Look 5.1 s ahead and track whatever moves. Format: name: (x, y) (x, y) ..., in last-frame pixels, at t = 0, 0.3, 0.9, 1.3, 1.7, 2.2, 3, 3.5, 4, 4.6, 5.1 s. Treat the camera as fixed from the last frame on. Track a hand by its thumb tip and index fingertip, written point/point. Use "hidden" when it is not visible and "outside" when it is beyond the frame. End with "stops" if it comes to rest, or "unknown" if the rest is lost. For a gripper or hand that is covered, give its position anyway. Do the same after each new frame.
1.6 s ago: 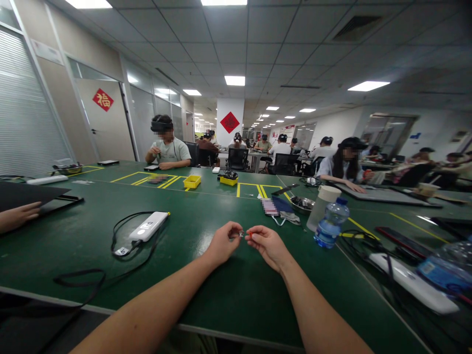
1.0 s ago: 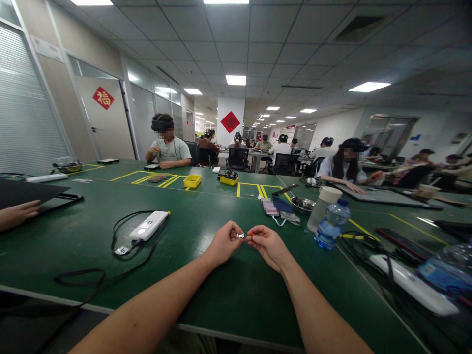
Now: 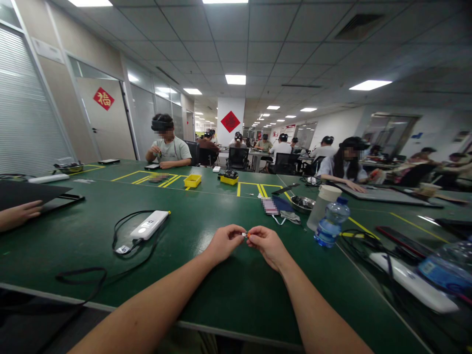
small silver metal fitting: (243, 234) (244, 237) (243, 238) (243, 240) hidden hidden hidden hidden hidden hidden (252, 246)
small orange plastic part: (249, 236) (247, 239) (249, 239) (244, 245) hidden hidden hidden hidden hidden hidden (249, 240)
left hand: (244, 238)/(246, 234) (242, 238)/(248, 232) (242, 241)/(246, 233) (241, 241)/(246, 238) (244, 243)/(248, 239) (246, 242)/(244, 229) (241, 234)/(241, 234) (248, 246)/(247, 246) (187, 215)/(187, 218) (217, 220)/(219, 218) (236, 242)/(245, 229)
right hand: (251, 238)/(251, 234) (248, 241)/(249, 240) (245, 245)/(243, 236) (243, 248)/(246, 246) (245, 248)/(246, 246) (248, 246)/(241, 232) (241, 244)/(241, 225) (249, 236)/(247, 226) (250, 235)/(246, 234) (250, 234)/(245, 236) (260, 241)/(254, 239)

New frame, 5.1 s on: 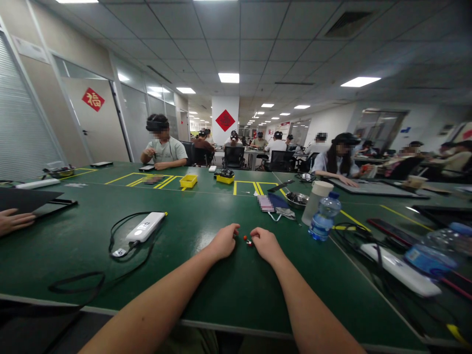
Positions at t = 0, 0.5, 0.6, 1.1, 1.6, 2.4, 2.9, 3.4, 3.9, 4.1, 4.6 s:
small silver metal fitting: (249, 243) (243, 245) (243, 246) (232, 231) (239, 235) stops
left hand: (233, 240)/(241, 227) (243, 250)/(249, 243) (244, 252)/(248, 248) (236, 236)/(236, 228) (240, 237)/(242, 232) (240, 238)/(242, 232) (241, 239)/(243, 233) (240, 243)/(242, 235) (238, 241)/(238, 232) stops
right hand: (257, 238)/(251, 236) (256, 238)/(249, 232) (256, 238)/(250, 234) (239, 249)/(238, 248) (245, 236)/(244, 234) (248, 234)/(245, 234) (247, 236)/(244, 235) (245, 240)/(245, 236) (247, 234)/(244, 235) stops

